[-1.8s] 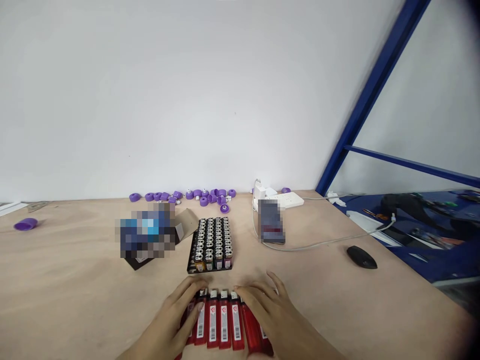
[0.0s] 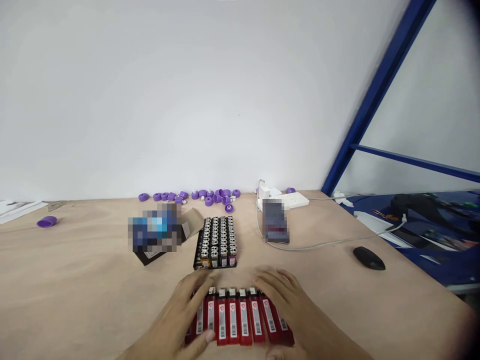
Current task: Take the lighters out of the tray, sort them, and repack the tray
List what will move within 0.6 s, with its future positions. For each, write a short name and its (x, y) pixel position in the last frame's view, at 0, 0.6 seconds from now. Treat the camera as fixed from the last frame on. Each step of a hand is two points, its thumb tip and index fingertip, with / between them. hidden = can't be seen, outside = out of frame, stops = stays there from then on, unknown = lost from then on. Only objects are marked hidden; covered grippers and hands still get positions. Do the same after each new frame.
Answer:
bunch of red lighters: (236, 317) (257, 308)
left hand: (211, 324)/(215, 279) (253, 337)/(253, 285)
right hand: outside/(246, 285) (269, 333)/(255, 285)

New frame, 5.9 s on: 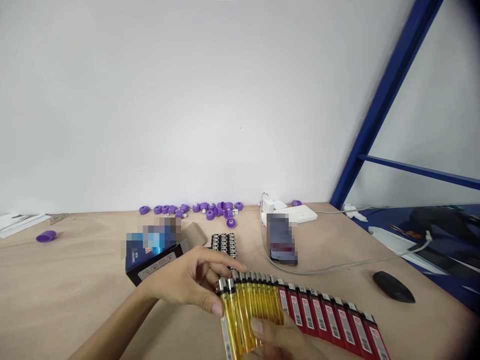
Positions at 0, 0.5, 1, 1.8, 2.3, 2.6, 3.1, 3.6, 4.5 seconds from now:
bunch of yellow lighters: (251, 312) (259, 302) (231, 349) (217, 352) (224, 355) (222, 355) (224, 355) (220, 354) (209, 355)
left hand: (227, 319)/(249, 275) (232, 280)/(227, 257) (224, 344)/(215, 307) (187, 330)/(196, 297) outside/(218, 310) outside/(232, 320) outside/(246, 317) outside/(239, 310) (183, 329)/(189, 323)

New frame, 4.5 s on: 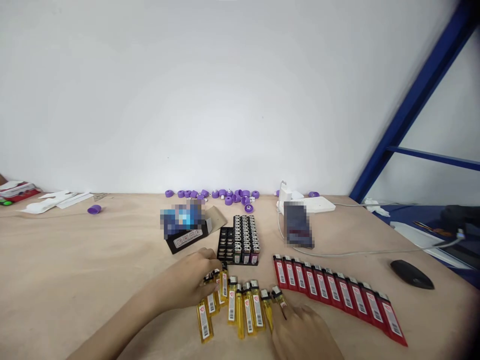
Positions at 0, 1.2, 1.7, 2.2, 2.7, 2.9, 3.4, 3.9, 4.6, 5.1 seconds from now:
bunch of yellow lighters: (236, 305) (243, 304) (242, 302) (238, 302) (235, 302) (232, 301) (227, 302) (230, 309) (235, 306) (216, 302)
left hand: (217, 281)/(220, 279) (228, 299)/(231, 281) (217, 316)/(226, 283) (189, 353)/(220, 279) (190, 331)/(219, 273) (186, 331)/(210, 281) (193, 330)/(211, 280) (233, 348)/(246, 283) (240, 345)/(252, 277) (200, 251)/(203, 235)
right hand: (280, 322)/(273, 321) (273, 328)/(278, 326) (278, 316)/(287, 337) (281, 300)/(281, 308) (272, 326)/(266, 323) (269, 326)/(260, 315) (248, 345)/(237, 278) (254, 330)/(242, 277) (266, 330)/(253, 280) (262, 316)/(254, 272)

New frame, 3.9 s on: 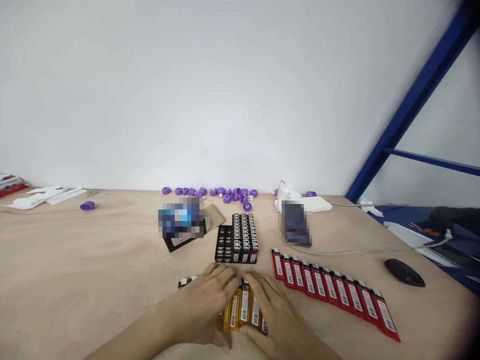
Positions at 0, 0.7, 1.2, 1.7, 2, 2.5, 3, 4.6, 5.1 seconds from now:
bunch of yellow lighters: (231, 308) (237, 304) (215, 302) (184, 308) (205, 301) (193, 289) (179, 283) (192, 289) (192, 289)
bunch of green lighters: (237, 238) (237, 238) (237, 238) (237, 238) (237, 238) (237, 238) (237, 238) (232, 227) (246, 276)
left hand: (232, 347)/(245, 281) (239, 344)/(251, 276) (200, 250)/(204, 234) (195, 245)/(201, 233) (218, 294)/(225, 282) (234, 314)/(243, 303) (211, 302)/(228, 259) (231, 252)/(238, 199) (235, 324)/(266, 232)
right hand: (252, 328)/(241, 276) (265, 328)/(252, 279) (261, 314)/(253, 271) (184, 335)/(184, 277) (245, 323)/(238, 284) (268, 311)/(251, 298) (253, 315)/(248, 303) (250, 320)/(244, 282) (269, 310)/(256, 277)

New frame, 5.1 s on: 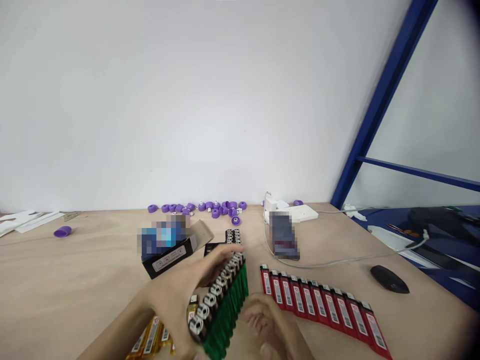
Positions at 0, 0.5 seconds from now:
bunch of green lighters: (222, 307) outside
left hand: outside/(244, 253) outside/(257, 327)
right hand: (253, 342)/(242, 301) outside/(239, 319)

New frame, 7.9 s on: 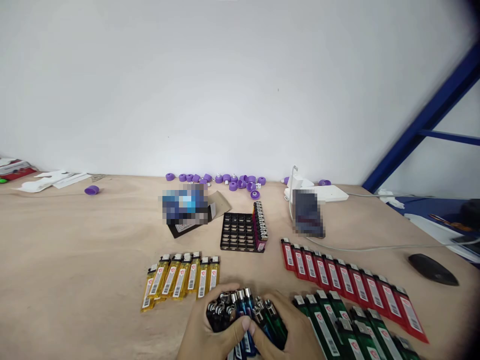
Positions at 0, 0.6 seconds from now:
left hand: (249, 314)/(241, 289) (238, 329)/(234, 299)

